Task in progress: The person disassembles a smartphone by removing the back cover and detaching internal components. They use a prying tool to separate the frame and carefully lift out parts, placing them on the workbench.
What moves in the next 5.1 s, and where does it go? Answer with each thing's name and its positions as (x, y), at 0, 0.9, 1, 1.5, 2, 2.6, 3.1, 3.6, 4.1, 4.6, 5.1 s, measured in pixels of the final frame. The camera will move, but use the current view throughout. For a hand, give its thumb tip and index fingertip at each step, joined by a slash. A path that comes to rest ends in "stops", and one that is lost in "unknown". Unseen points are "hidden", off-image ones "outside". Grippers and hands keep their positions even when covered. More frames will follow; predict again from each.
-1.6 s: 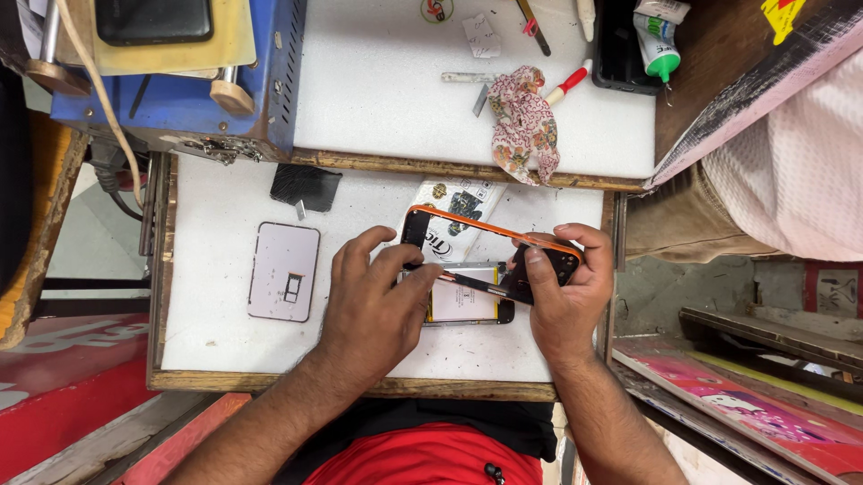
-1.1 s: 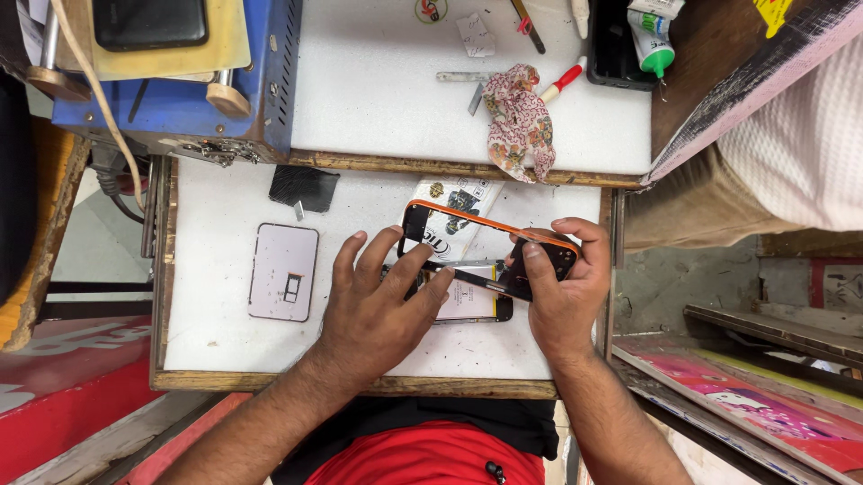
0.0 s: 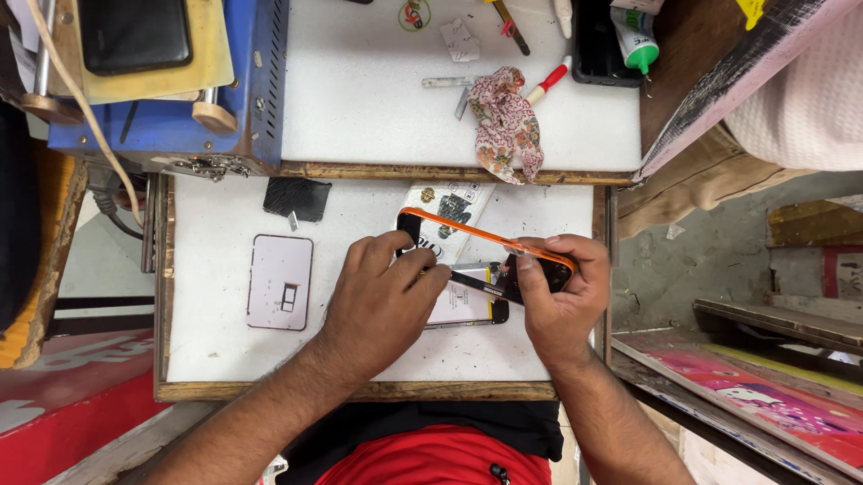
orange and black phone frame: (485, 256) (506, 243) (509, 238) (502, 241) (476, 252) (480, 265) (489, 276) (496, 276) (497, 278) (481, 269) (453, 293)
left hand: (430, 284)/(440, 269) (410, 260)/(408, 250) (400, 269)/(401, 254) (408, 299)/(418, 282) (434, 283)/(446, 269) (470, 242)/(479, 228) (482, 238)/(483, 229) (486, 241)/(489, 221) (485, 240)/(484, 217) (448, 210)/(462, 191) (392, 122)/(398, 116)
right hand: (527, 259)/(554, 246) (553, 248)/(586, 237) (557, 246)/(592, 234) (549, 245)/(584, 231) (522, 239)/(531, 212) (516, 242)/(527, 241) (521, 251)/(507, 234) (519, 246)/(513, 231) (522, 249)/(509, 236) (521, 254)/(529, 240) (490, 299)/(519, 287)

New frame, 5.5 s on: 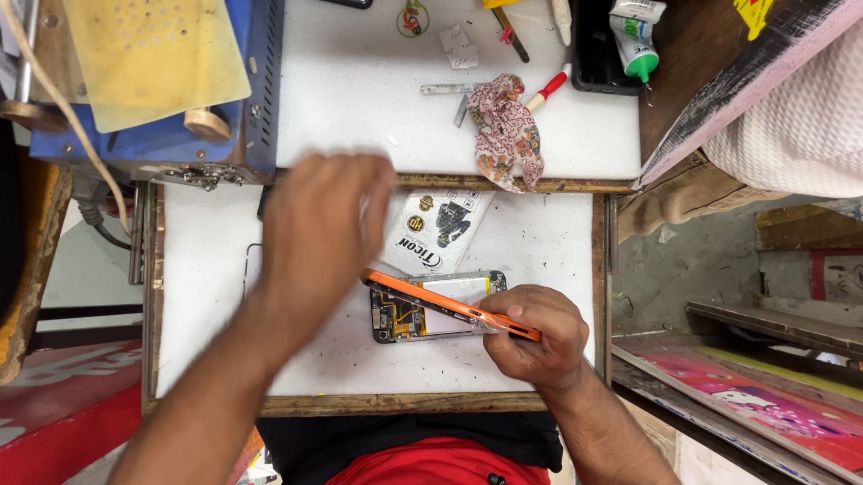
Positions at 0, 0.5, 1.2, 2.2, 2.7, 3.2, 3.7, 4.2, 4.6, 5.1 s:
orange and black phone frame: (450, 304) (450, 286) (440, 278) (448, 280) (461, 283) (449, 286) (450, 237) (469, 247) (487, 229) (484, 232)
left hand: (380, 185)/(382, 173) (463, 321)/(457, 316) (456, 306)/(453, 298) (444, 295)/(461, 272) (459, 293)/(466, 276) (436, 284)/(440, 257) (384, 279)/(374, 270) (410, 278)/(410, 250) (401, 297)/(407, 279) (408, 374)/(407, 366)
right hand: (484, 314)/(515, 305) (480, 301)/(512, 297) (467, 298)/(493, 291) (476, 295)/(494, 288) (484, 294)/(509, 286) (495, 259)/(485, 246) (526, 240)/(497, 217) (514, 260)/(484, 238) (523, 252)/(508, 246) (520, 262)/(506, 251)

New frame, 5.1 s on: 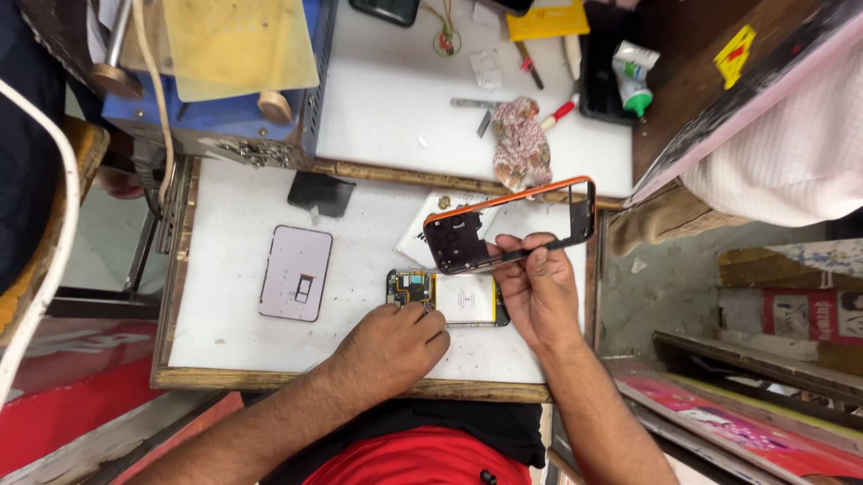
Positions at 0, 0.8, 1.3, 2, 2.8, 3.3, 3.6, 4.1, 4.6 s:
orange and black phone frame: (510, 225) (525, 219) (534, 229) (520, 233) (541, 226) (534, 222) (532, 221) (543, 224) (570, 223)
left hand: (428, 352)/(429, 344) (465, 252)/(478, 225) (463, 259)/(486, 237) (482, 252)/(480, 239) (472, 253)/(484, 234) (465, 244)/(475, 227) (463, 243)/(472, 229) (440, 312)/(451, 295) (475, 366)/(471, 359)
right hand: (541, 254)/(528, 244) (540, 257)/(528, 245) (545, 268)/(535, 254) (535, 273)/(524, 260) (551, 260)/(542, 246) (547, 258)/(538, 246) (546, 257)/(536, 247) (554, 259)/(544, 249) (570, 262)/(564, 249)

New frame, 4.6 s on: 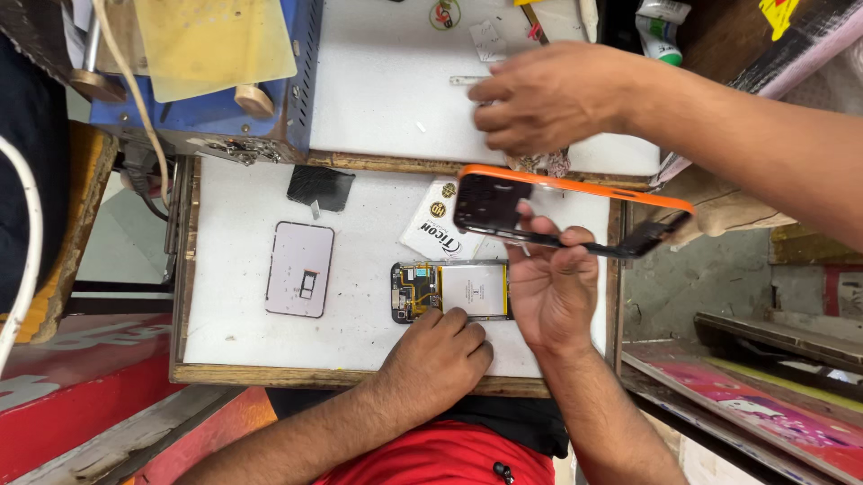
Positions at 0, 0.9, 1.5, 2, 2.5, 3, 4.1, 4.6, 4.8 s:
orange and black phone frame: (572, 212) (583, 213) (614, 219) (611, 226) (592, 227) (566, 228) (531, 221) (560, 207) (570, 204)
thin silver button strip: hidden hidden hidden hidden hidden hidden (420, 231) (392, 248) (383, 253)
left hand: (475, 362)/(471, 355) (461, 378)/(470, 358) (419, 301)/(420, 283) (434, 273)/(443, 267) (444, 274)/(447, 264) (444, 266)/(465, 242) (402, 243)/(406, 229) (360, 274)/(360, 259) (404, 318)/(395, 277)
right hand: (571, 254)/(565, 240) (585, 259)/(583, 243) (613, 260)/(611, 247) (614, 265)/(610, 250) (595, 266)/(594, 251) (580, 266)/(573, 254) (593, 244)/(577, 233) (614, 239)/(600, 228) (625, 238)/(609, 228)

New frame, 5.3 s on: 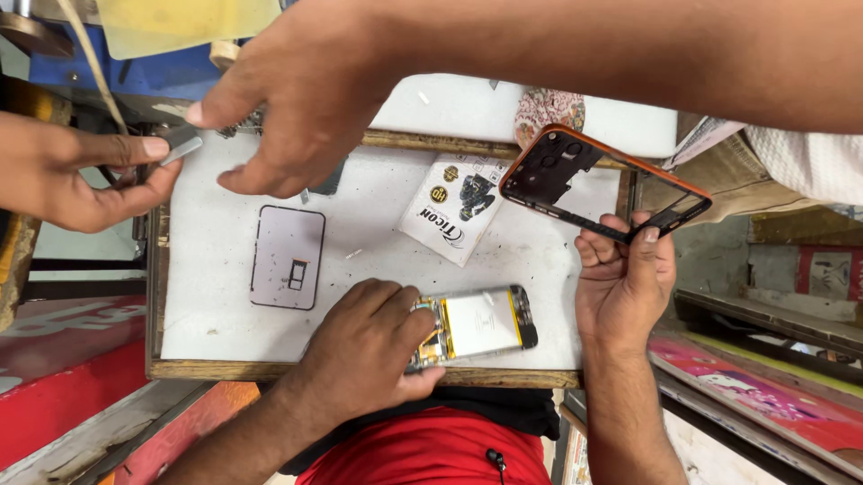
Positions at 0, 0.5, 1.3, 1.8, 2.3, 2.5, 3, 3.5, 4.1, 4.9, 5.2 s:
orange and black phone frame: (604, 185) (596, 190) (578, 195) (575, 202) (563, 220) (560, 220) (557, 203) (584, 193) (578, 195) (546, 214) (491, 248)
thin silver button strip: (353, 253) hidden hidden hidden hidden hidden (335, 250) (289, 233) (299, 247) (251, 246) (285, 237)
left hand: (429, 375)/(422, 319) (420, 359)/(399, 296) (339, 270)/(331, 255) (350, 260)/(342, 243) (356, 261)/(349, 251) (359, 260)/(350, 249) (332, 258)/(325, 253) (284, 244)/(280, 227) (298, 248)/(286, 241) (248, 251)/(233, 254) (401, 263)/(394, 253)
right hand: (653, 235)/(637, 221) (649, 233)/(631, 220) (633, 233)/(616, 222) (630, 237)/(613, 226) (622, 249)/(607, 238) (620, 249)/(605, 238) (617, 241)/(614, 210) (632, 245)/(634, 217) (628, 243)/(628, 216) (609, 247)/(598, 217) (572, 251)/(550, 217)

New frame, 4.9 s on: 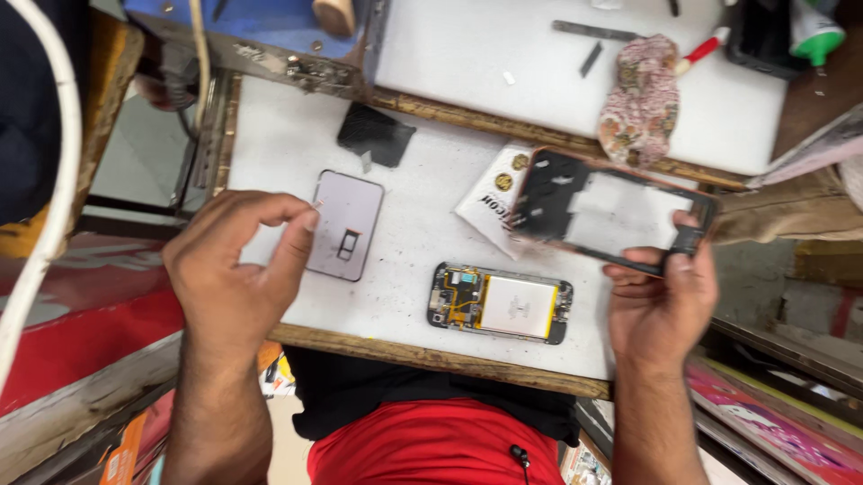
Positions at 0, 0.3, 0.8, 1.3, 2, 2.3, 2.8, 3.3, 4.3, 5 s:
orange and black phone frame: (614, 213) (547, 240) (549, 245) (545, 235) (586, 214) (608, 209) (685, 204) (706, 207) (652, 210) (645, 227)
white Ticon packet: (502, 199) (502, 199) (502, 199) (502, 199) (502, 199) (502, 199) (528, 203) (536, 199) (511, 196) (511, 196)
thin silver button strip: (317, 206) (351, 201) (403, 192) (449, 185) (431, 213) (420, 209) (419, 210) (417, 211) hidden hidden
left hand: (313, 210)/(299, 211) (468, 245)/(463, 233) (506, 217)/(499, 203) (438, 192)/(427, 188) (422, 222)/(414, 215) (412, 219)/(402, 210) (505, 240)/(502, 193) (517, 254)/(510, 196) (515, 75)/(524, 69) (585, 249)/(610, 230)
right hand: (682, 257)/(671, 223) (639, 256)/(615, 217) (630, 258)/(601, 220) (637, 256)/(612, 216) (678, 249)/(651, 210) (699, 256)/(678, 214) (755, 271)/(750, 224) (772, 283)/(767, 236) (731, 274)/(729, 218) (689, 296)/(695, 248)

